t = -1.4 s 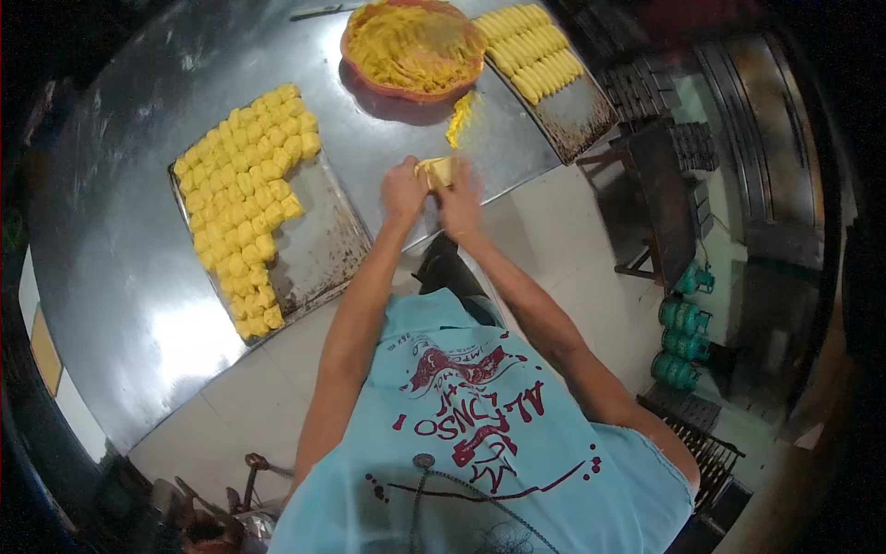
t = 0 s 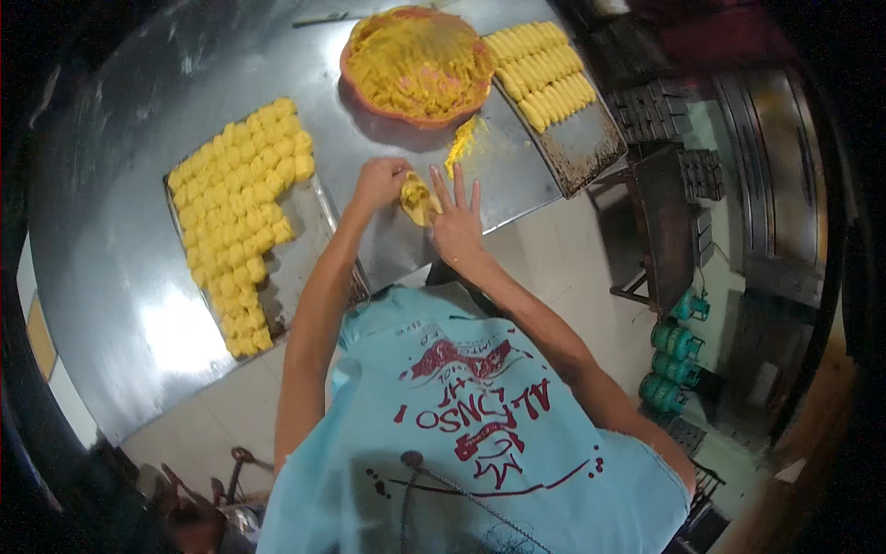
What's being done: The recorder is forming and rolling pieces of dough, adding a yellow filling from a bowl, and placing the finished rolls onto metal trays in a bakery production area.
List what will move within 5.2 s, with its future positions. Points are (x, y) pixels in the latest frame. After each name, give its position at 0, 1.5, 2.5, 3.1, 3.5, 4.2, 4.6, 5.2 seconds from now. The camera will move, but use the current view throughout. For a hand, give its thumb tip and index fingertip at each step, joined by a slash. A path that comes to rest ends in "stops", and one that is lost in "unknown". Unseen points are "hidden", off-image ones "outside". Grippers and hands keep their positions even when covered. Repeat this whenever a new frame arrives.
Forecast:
yellow dough piece: (418, 199) (438, 227) (429, 215) (434, 223) (522, 194) (581, 90) hidden hidden
left hand: (406, 175)/(411, 169) (431, 217)/(431, 192) (430, 213)/(426, 182) (430, 240)/(430, 213) (521, 217)/(518, 173) (416, 234)/(407, 224) (328, 304)/(320, 286) (249, 331)/(232, 312)
right hand: (441, 221)/(434, 204) (451, 251)/(439, 225) (499, 193)/(504, 171) (494, 219)/(497, 201) (529, 190)/(525, 187) (591, 95)/(593, 87) (551, 186)/(549, 178) (500, 171)/(499, 151)

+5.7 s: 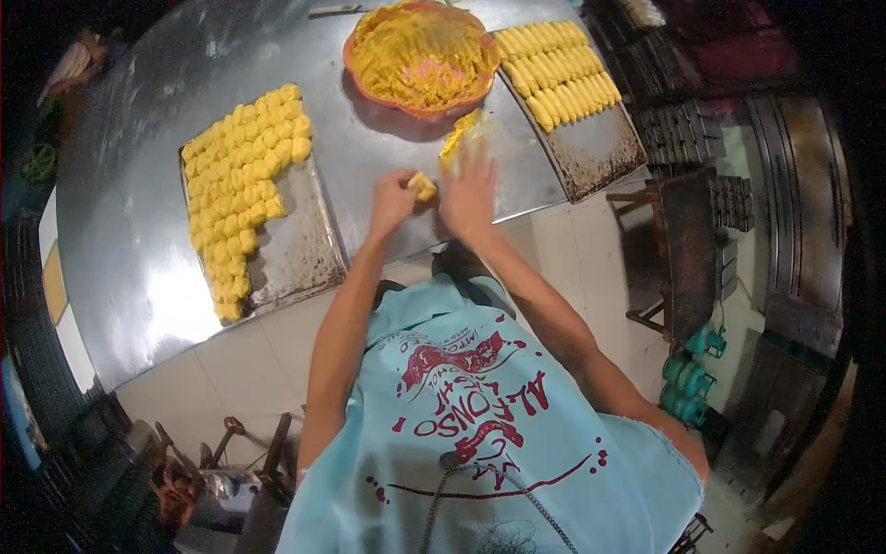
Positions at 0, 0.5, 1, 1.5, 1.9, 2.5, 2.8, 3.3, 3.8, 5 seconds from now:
yellow dough piece: (421, 187) (443, 190) (432, 186) (438, 188) (411, 190) stops
left hand: (418, 182)/(415, 166) (432, 188)/(434, 173) (423, 183)/(421, 175) (421, 188)/(420, 177) (408, 184)/(408, 177) (398, 161)/(405, 158) (389, 170)/(393, 165) (393, 170)/(396, 161) (394, 182)/(399, 172) (392, 176)/(393, 170)
right hand: (453, 185)/(450, 160) (459, 210)/(455, 183) (448, 205)/(448, 185) (470, 145)/(457, 112) (429, 77)/(424, 68) (424, 216)/(423, 197) (459, 115)/(446, 94) (438, 178)/(418, 160) (423, 214)/(415, 182) (433, 217)/(422, 189)

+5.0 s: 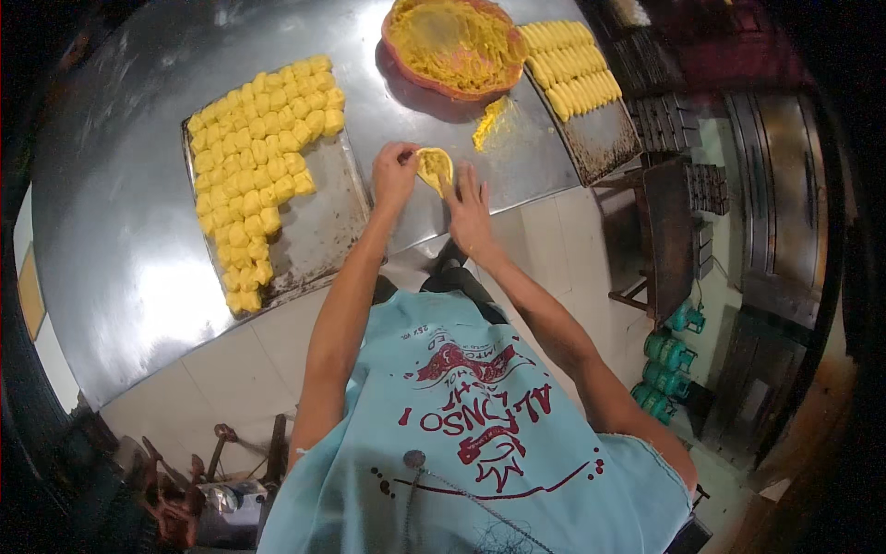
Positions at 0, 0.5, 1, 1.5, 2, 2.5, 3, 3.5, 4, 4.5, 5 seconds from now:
yellow dough piece: (435, 169) (444, 184) (446, 183) (445, 185) (465, 200) (445, 218) (562, 126) (572, 137) stops
yellow dough piece: hidden hidden hidden hidden hidden (272, 273) (417, 194) (454, 173) (461, 176) (459, 177) (471, 187)
left hand: (417, 156)/(417, 150) (439, 175)/(445, 151) (442, 179)/(442, 149) (442, 194)/(444, 166) (466, 215)/(453, 193) (282, 281)/(275, 269) (417, 198)/(410, 183) (450, 175)/(448, 166) (456, 172)/(452, 164) (445, 174)/(439, 166) (456, 182)/(452, 173)
right hand: (457, 198)/(447, 170) (462, 226)/(448, 198) (505, 175)/(509, 151) (496, 178)/(503, 153) (475, 206)/(476, 195) (458, 209)/(452, 208) (562, 138)/(567, 127) (497, 150)/(493, 121) (470, 197)/(472, 173) (463, 198)/(470, 180) (472, 89)/(451, 67)

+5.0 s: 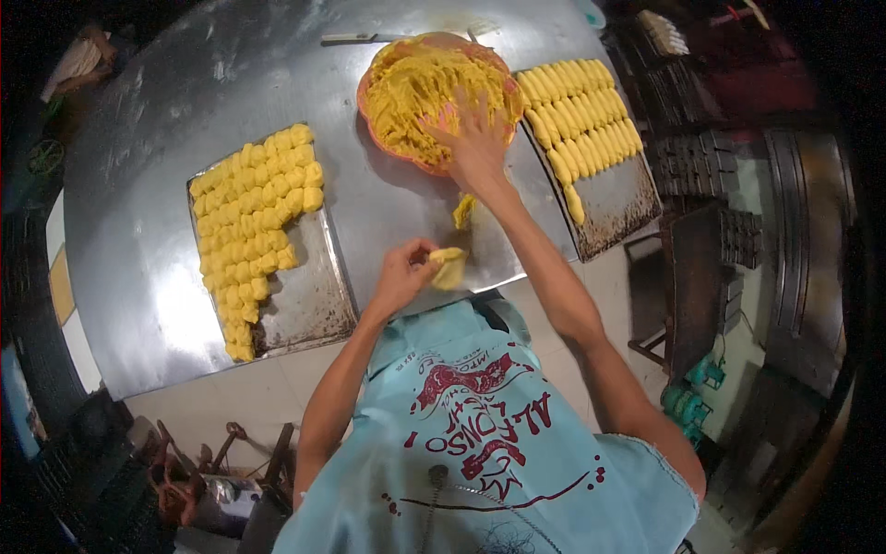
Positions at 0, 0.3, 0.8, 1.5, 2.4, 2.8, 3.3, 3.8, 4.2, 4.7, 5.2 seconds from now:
yellow dough piece: (447, 266) (421, 255) (420, 248) (402, 246) (404, 246) (409, 252) (415, 256) (421, 260) (421, 268) (395, 292) (574, 234)
yellow dough piece: hidden hidden hidden hidden hidden hidden hidden hidden hidden (244, 311) (304, 310)
left hand: (431, 261)/(430, 250) (412, 246)/(413, 232) (411, 223)/(416, 217) (394, 229)/(395, 222) (396, 230)/(398, 223) (415, 239)/(411, 211) (420, 246)/(413, 211) (423, 262)/(424, 230) (423, 279)/(414, 249) (272, 313)/(262, 294) (304, 316)/(301, 293)
right hand: (458, 155)/(433, 132) (451, 149)/(434, 147) (449, 277)/(435, 251) (453, 181)/(462, 163) (417, 266)/(411, 238) (434, 296)/(418, 266) (440, 281)/(429, 264) (481, 310)/(471, 296) (482, 301)/(473, 289) (410, 287)/(404, 279) (574, 239)/(572, 228)

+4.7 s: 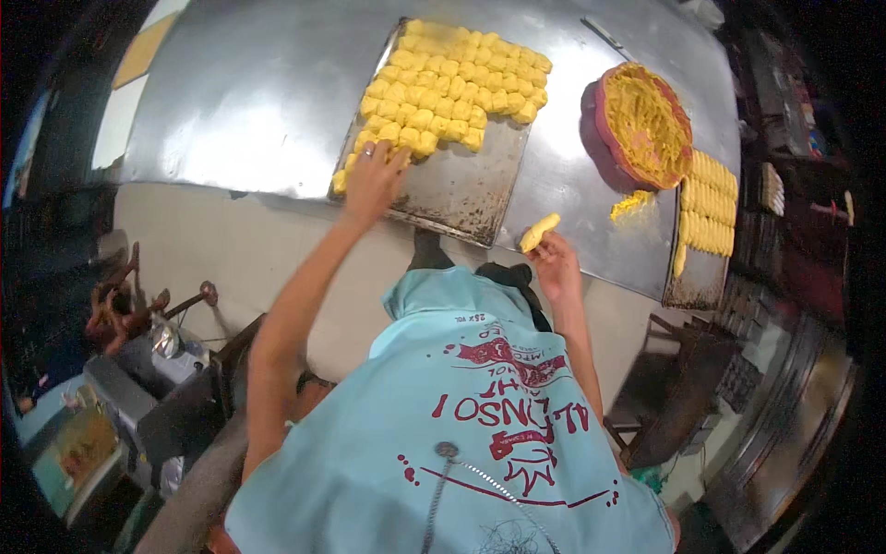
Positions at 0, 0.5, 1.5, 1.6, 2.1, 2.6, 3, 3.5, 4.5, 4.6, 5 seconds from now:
yellow dough piece: (539, 231) (678, 275) (688, 260) stops
yellow dough piece: (379, 155) (469, 191) (553, 223) (536, 223) (590, 224) (592, 229) (588, 230) (605, 239) (569, 218) stops
left hand: (406, 175)/(414, 151) (457, 195)/(464, 174) (546, 223)/(554, 211) (534, 222)/(540, 211) (585, 218)/(587, 206) (589, 219)/(584, 211) (577, 208)/(572, 202) (599, 230)/(590, 224) (568, 195)/(573, 192) stops
right hand: (547, 236)/(540, 228) (673, 281)/(673, 272) (613, 229)/(628, 209) (610, 231)/(626, 212) (586, 242)/(595, 226) (587, 251)/(607, 234) (579, 246)/(596, 231) (626, 160)/(627, 140) (610, 220)/(614, 200) (636, 176)/(634, 156) (643, 193)/(642, 173)

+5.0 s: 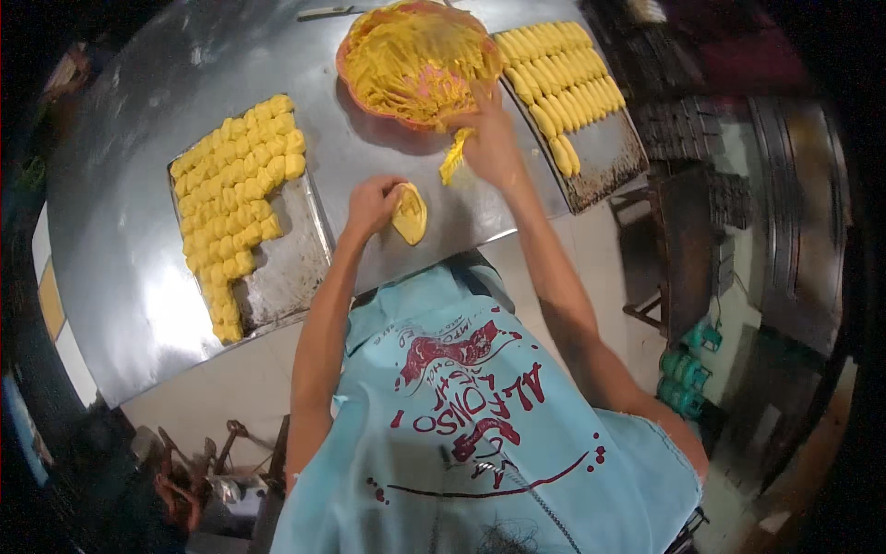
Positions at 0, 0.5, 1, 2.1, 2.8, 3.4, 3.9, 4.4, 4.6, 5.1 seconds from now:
yellow dough piece: (408, 212) (427, 220) (422, 230) (427, 247) (408, 256) (569, 147) (583, 152) stops
yellow dough piece: hidden hidden hidden hidden (265, 257) (374, 254) (439, 198) (430, 199) stops
left hand: (402, 189)/(404, 183) (426, 226)/(426, 214) (420, 219)/(425, 189) (422, 259)/(418, 233) (265, 271)/(258, 251) (368, 253)/(371, 239) (437, 196)/(438, 189) (425, 198)/(429, 188) (423, 199)/(431, 190) (409, 197)/(408, 188)
right hand: (463, 135)/(447, 117) (436, 258)/(434, 227) (445, 267)/(435, 234) (468, 270)/(463, 257) (424, 249)/(419, 244) (571, 153)/(570, 142) (473, 175)/(482, 150) (442, 230)/(443, 202) (443, 222)/(443, 192) (443, 223)/(440, 194)

